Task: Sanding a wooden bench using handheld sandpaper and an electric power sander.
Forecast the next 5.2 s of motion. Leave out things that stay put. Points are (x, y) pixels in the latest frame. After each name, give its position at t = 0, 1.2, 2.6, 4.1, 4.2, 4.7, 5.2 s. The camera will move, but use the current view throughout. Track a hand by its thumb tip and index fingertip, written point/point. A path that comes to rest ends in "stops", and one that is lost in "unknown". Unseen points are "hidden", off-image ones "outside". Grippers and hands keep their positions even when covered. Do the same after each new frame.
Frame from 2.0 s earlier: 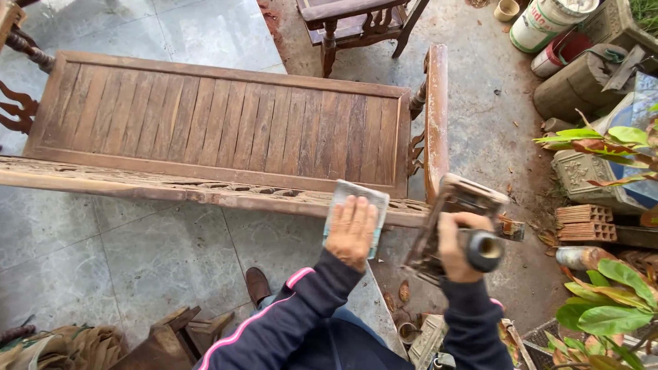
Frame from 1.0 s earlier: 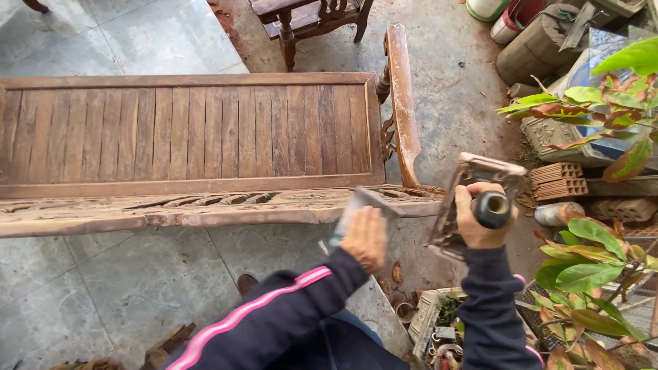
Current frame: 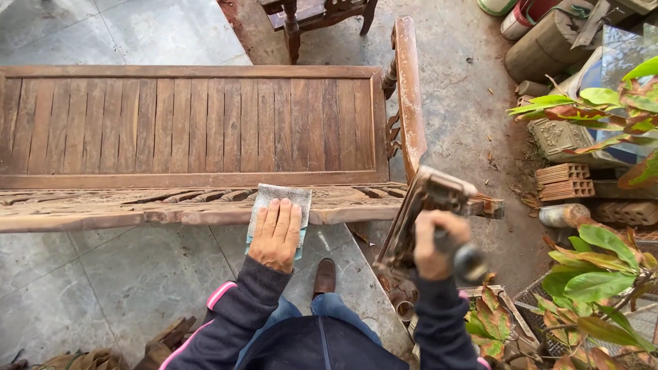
electric sander with black handle: (430, 226) (371, 224) (429, 209) (429, 199) (402, 209) (423, 215) (440, 207)
right hand: (426, 218)/(435, 220) (360, 217)/(371, 217) (429, 190)/(437, 190) (426, 180)/(435, 182) (394, 192)/(402, 194) (422, 194)/(429, 196) (446, 187)/(454, 189)

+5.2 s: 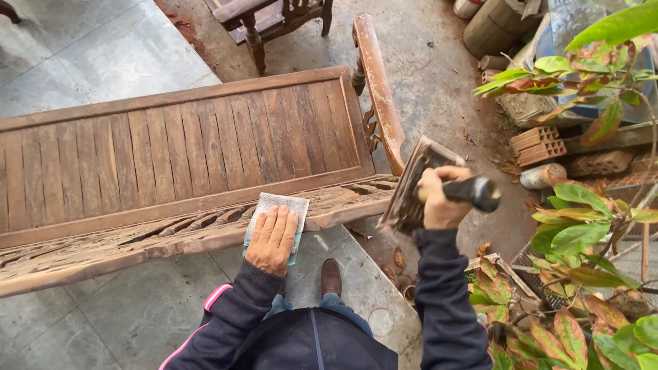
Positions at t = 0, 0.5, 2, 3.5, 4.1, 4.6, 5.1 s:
folded grey-blue sandpaper: (277, 225) (317, 219) (374, 204) (256, 231) (256, 232) (255, 237) (256, 238)
electric sander with black handle: (429, 190) (426, 188) (509, 272) (425, 209) (430, 196) (378, 213) (368, 235)
left hand: (287, 240)/(291, 212) (331, 230)/(331, 204) (385, 226)/(389, 207) (264, 240)/(265, 216) stops
right hand: (431, 171)/(439, 171) (426, 168)/(435, 168) (531, 250)/(541, 250) (408, 202)/(417, 203) (423, 191)/(434, 188) (368, 208)/(375, 207) (357, 228)/(365, 227)

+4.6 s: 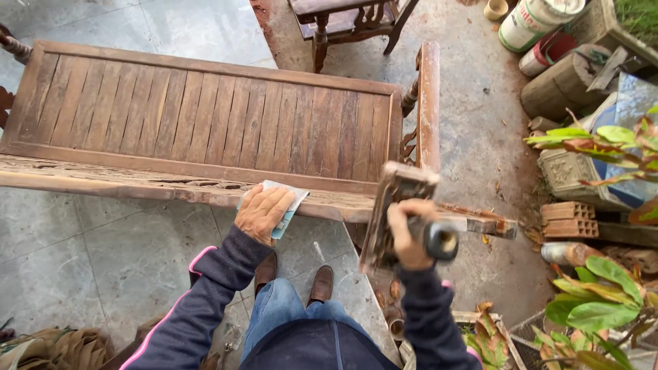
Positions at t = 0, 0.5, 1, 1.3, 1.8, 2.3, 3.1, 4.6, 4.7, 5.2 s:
folded grey-blue sandpaper: (276, 207) (276, 208) (276, 206) (274, 206) (274, 207) (275, 208) (275, 206) (425, 218) (385, 215) (156, 179)
electric sander with black handle: (402, 219) (386, 236) (443, 229) (378, 232) (379, 223) (379, 221) (424, 208) (525, 338) (519, 339) (361, 272)
left hand: (284, 215)/(291, 192) (283, 216)/(291, 192) (281, 217)/(291, 191) (281, 215)/(290, 191) (282, 214)/(290, 190) (280, 216)/(291, 191) (280, 214)/(291, 189) (425, 246)/(439, 229) (384, 246)/(396, 227) (158, 195)/(172, 166)
right hand: (393, 212)/(401, 212) (377, 226)/(386, 228) (431, 222)/(436, 222) (374, 221)/(379, 221) (376, 214)/(385, 215) (378, 207)/(385, 209) (413, 191)/(418, 194) (544, 323)/(551, 336) (542, 334)/(556, 343) (374, 268)/(384, 271)

